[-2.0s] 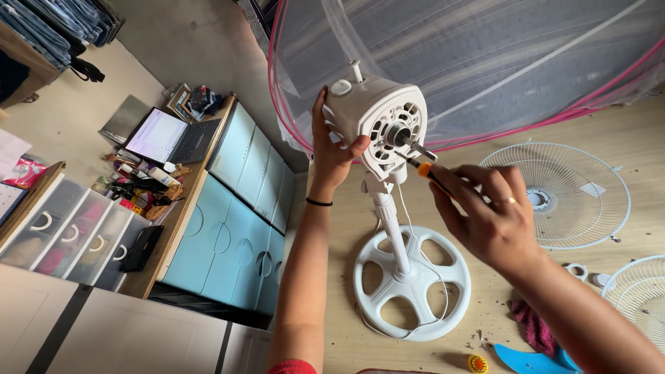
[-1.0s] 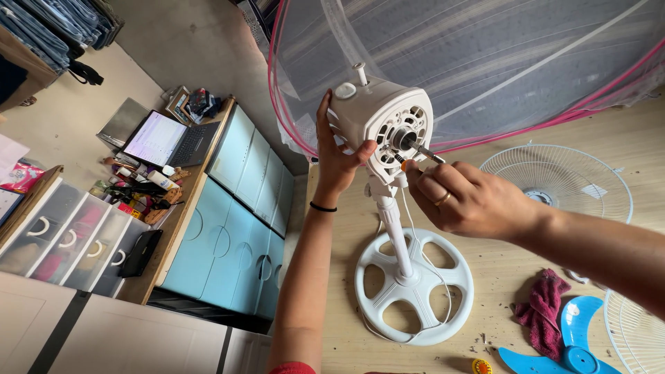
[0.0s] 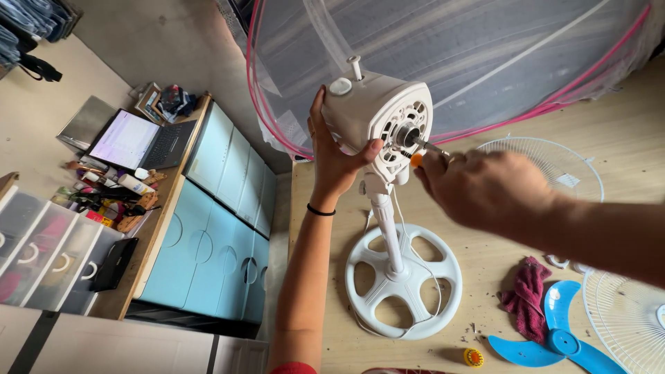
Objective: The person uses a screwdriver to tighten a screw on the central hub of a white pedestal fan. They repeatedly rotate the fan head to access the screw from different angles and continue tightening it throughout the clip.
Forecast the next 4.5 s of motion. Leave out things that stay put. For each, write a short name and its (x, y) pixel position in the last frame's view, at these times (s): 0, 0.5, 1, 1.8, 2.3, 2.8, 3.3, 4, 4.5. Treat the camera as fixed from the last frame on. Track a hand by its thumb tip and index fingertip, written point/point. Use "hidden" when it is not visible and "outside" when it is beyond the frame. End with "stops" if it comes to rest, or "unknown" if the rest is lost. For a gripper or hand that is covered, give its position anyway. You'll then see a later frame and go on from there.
orange and black screwdriver: (417, 160) (401, 157) (397, 158) (404, 159) (401, 162) (410, 159) (399, 167) (407, 171) (417, 173)
white pedestal fan: (377, 185) (371, 189) (364, 189) (362, 193) (357, 196) (354, 196) (353, 196) (342, 194) (339, 192)
left hand: (380, 144)/(320, 88) (379, 146)/(314, 93) (379, 146)/(312, 92) (383, 145)/(309, 92) (382, 153)/(315, 93) (384, 154)/(314, 94) (384, 151)/(314, 94) (350, 180)/(417, 65) (357, 187)/(422, 89)
right hand: (424, 174)/(447, 170) (442, 149)/(445, 157) (422, 164)/(424, 153) (427, 159)/(418, 151) (424, 165)/(434, 162) (392, 164)/(414, 172) (399, 176)/(413, 164) (417, 182)/(420, 170) (426, 181)/(421, 176)

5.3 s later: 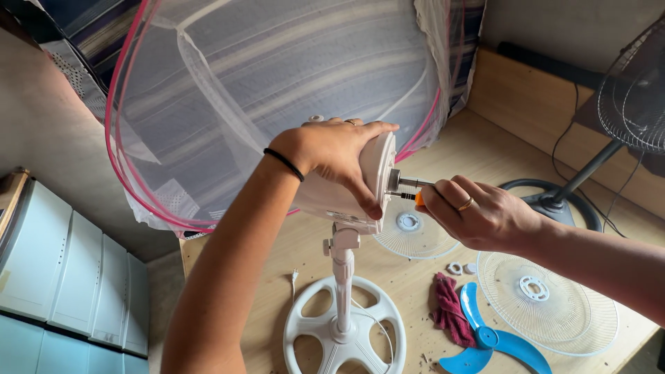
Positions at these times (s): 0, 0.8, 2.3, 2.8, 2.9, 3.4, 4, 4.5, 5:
orange and black screwdriver: (420, 198) (408, 203) (415, 195) (404, 197) (402, 196) (400, 201) (411, 203) stops
left hand: (369, 224)/(396, 124) (365, 222)/(389, 132) (364, 223)/(388, 131) (365, 218)/(383, 129) stops
right hand: (426, 209)/(426, 189) (408, 209)/(417, 211) (406, 208)/(418, 201) (420, 194)/(418, 188) (420, 195)/(419, 192) (398, 205)/(414, 216) (422, 203)/(424, 191) (408, 218)/(420, 210) (430, 197)/(422, 191)

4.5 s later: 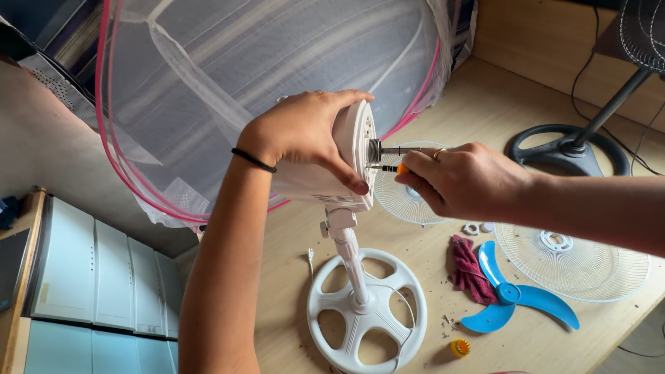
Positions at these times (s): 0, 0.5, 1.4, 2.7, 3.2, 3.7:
orange and black screwdriver: (402, 169) (401, 167) (402, 173) (394, 179) stops
right hand: (399, 183)/(412, 173) (421, 158)/(410, 152) (401, 192)/(411, 173) (412, 195)/(400, 173) (400, 189)/(404, 173) (389, 174)/(407, 188)

